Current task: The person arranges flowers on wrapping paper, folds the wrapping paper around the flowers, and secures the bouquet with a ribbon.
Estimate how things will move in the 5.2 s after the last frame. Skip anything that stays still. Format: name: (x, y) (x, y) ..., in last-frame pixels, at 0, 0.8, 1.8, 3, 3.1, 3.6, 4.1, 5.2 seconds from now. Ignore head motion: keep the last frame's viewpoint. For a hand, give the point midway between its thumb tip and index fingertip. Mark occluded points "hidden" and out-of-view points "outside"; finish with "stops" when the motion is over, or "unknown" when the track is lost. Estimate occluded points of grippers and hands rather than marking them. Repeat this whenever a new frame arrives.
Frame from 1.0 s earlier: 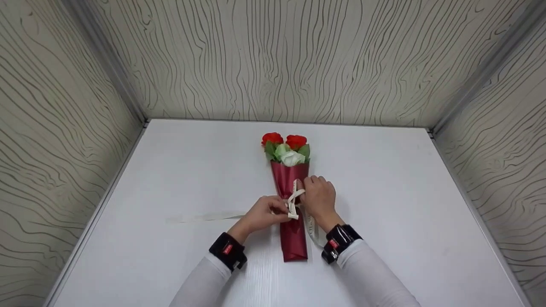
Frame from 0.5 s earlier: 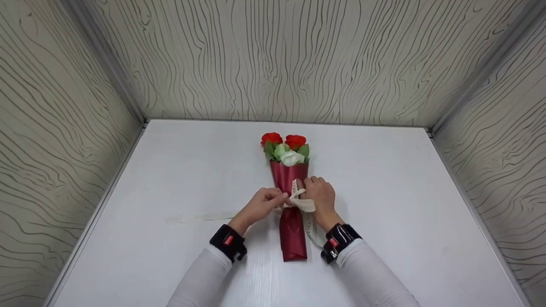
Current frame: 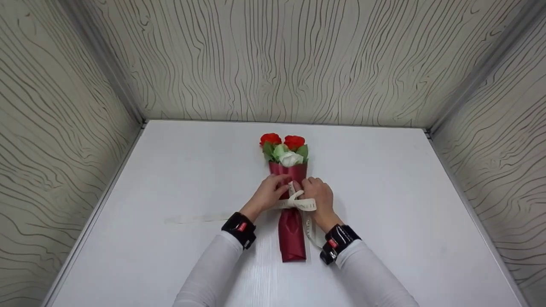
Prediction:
cream printed ribbon: (294, 202) (298, 203) (297, 199) (294, 195) (294, 194) (294, 195) (289, 194) (285, 194)
left hand: (297, 189) (293, 193) (281, 191) (248, 197) (246, 198) (246, 197) (239, 197) (231, 202)
right hand: (307, 194) (322, 201) (326, 197) (345, 197) (347, 198) (338, 197) (340, 198) (352, 200)

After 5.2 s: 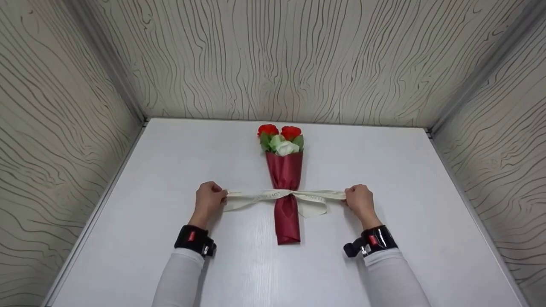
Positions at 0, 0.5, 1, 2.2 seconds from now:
left hand: (232, 200) (230, 200) (230, 201) (239, 175)
right hand: (353, 199) (354, 203) (355, 204) (343, 172)

